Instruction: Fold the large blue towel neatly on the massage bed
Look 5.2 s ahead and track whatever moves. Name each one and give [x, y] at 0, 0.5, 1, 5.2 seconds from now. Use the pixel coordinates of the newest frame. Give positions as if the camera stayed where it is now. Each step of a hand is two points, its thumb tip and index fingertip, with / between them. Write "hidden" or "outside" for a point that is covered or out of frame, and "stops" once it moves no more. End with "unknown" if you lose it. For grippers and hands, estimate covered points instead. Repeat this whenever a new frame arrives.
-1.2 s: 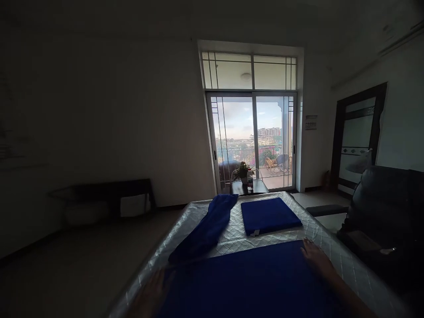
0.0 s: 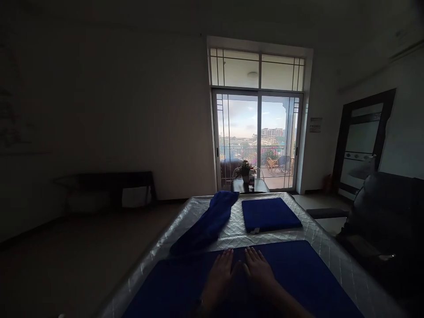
right hand: [243, 264]/[239, 249] [301, 249]/[301, 241] [302, 250]/[302, 240] [259, 301]/[258, 273]

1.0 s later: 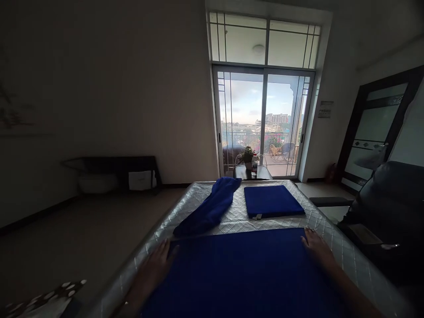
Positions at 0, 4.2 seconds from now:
left hand: [176, 249]/[167, 241] [233, 296]/[231, 268]
right hand: [305, 238]/[306, 228] [262, 286]/[260, 260]

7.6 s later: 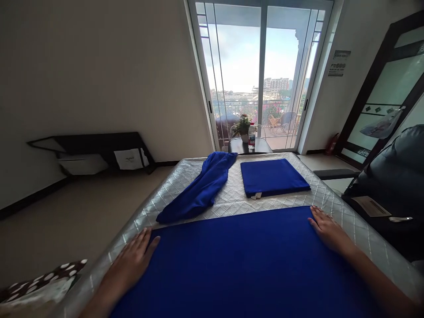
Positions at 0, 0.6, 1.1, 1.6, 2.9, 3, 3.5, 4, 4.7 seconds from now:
right hand: [310, 220]/[311, 209] [312, 220]/[310, 209] [311, 220]/[310, 208] [284, 225]/[278, 212] [308, 217]/[309, 206] [309, 217]/[309, 206] [309, 216]/[308, 206] [311, 216]/[309, 205] [238, 235]/[235, 219]

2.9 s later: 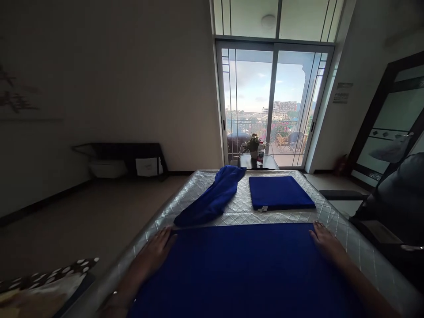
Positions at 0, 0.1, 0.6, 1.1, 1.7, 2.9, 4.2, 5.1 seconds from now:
left hand: [174, 239]/[172, 229] [174, 238]/[170, 228] [175, 238]/[170, 228] [173, 236]/[170, 227] [248, 242]/[251, 231] [173, 238]/[170, 228] [235, 240]/[235, 231] [214, 243]/[218, 230]
right hand: [312, 234]/[313, 224] [312, 233]/[313, 223] [313, 233]/[313, 224] [314, 232]/[313, 222] [244, 244]/[243, 228] [314, 234]/[312, 224] [261, 242]/[259, 228] [296, 237]/[297, 225]

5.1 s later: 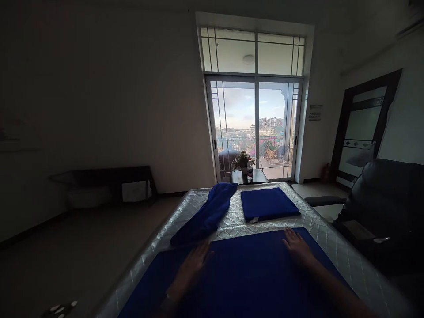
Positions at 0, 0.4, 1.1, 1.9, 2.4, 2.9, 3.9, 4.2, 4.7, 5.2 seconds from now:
large blue towel: [240, 276] [239, 280] [239, 280] [237, 277] [238, 277] [237, 280] [237, 282] [239, 282] [238, 280] [239, 288]
left hand: [210, 256]/[213, 244] [171, 259]/[170, 248] [220, 254]/[219, 244] [241, 264]/[239, 249] [169, 272]/[179, 260] [165, 261]/[159, 257] [242, 269]/[241, 252] [224, 271]/[223, 254] [162, 286]/[170, 272] unknown
right hand: [283, 241]/[284, 231] [297, 239]/[298, 230] [264, 251]/[263, 238] [248, 260]/[250, 245] [300, 241]/[303, 232] [304, 242]/[303, 232] [240, 270]/[239, 254] [263, 259]/[265, 244] [302, 249]/[304, 237] [302, 248]/[304, 237]

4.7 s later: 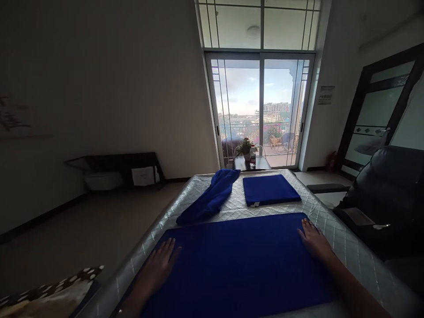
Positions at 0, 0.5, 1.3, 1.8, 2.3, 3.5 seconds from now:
right hand: [300, 232]/[304, 222] [300, 231]/[303, 221] [242, 271]/[241, 249] [293, 264]/[291, 245] [297, 253]/[294, 238] [294, 223]/[296, 214]

